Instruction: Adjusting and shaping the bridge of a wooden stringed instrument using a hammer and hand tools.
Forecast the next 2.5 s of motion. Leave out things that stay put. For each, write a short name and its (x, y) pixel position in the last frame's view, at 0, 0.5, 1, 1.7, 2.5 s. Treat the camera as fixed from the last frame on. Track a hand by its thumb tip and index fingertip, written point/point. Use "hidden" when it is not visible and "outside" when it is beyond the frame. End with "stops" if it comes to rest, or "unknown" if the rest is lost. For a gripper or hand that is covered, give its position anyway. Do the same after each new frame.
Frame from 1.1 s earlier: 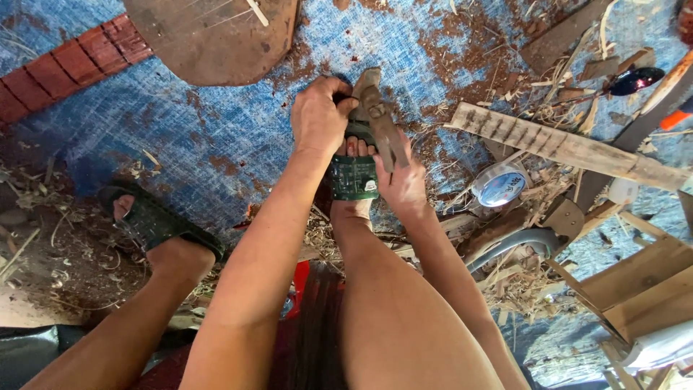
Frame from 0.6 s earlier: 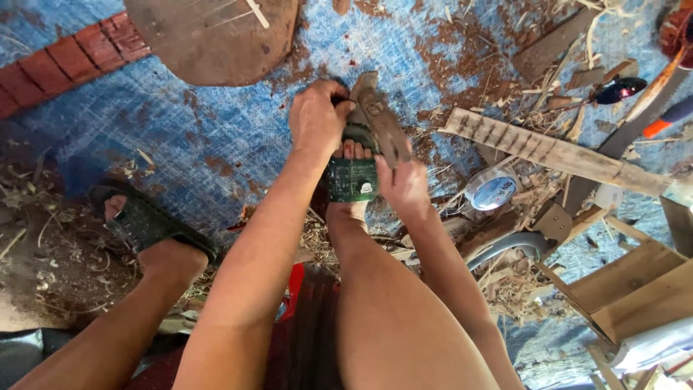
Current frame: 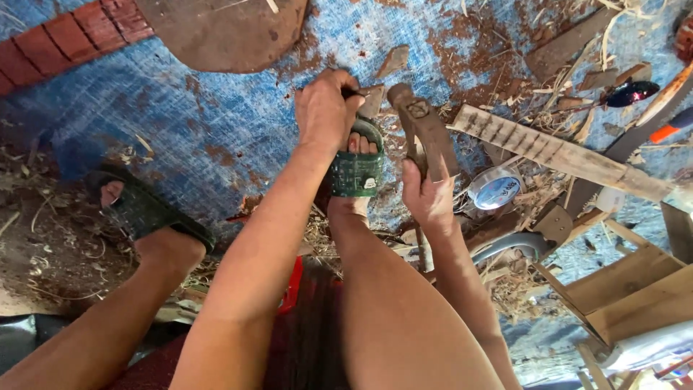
small dark wooden bridge piece: (353, 92) hidden hidden (379, 96) (374, 96)
left hand: (355, 103)/(354, 92) (364, 99)/(365, 94) (367, 98)/(370, 91) (370, 98)/(372, 89) (365, 103)/(365, 90)
right hand: (407, 155)/(412, 123) (411, 167)/(420, 146) (399, 168)/(408, 149) (400, 164)/(406, 155) (401, 165)/(407, 155)

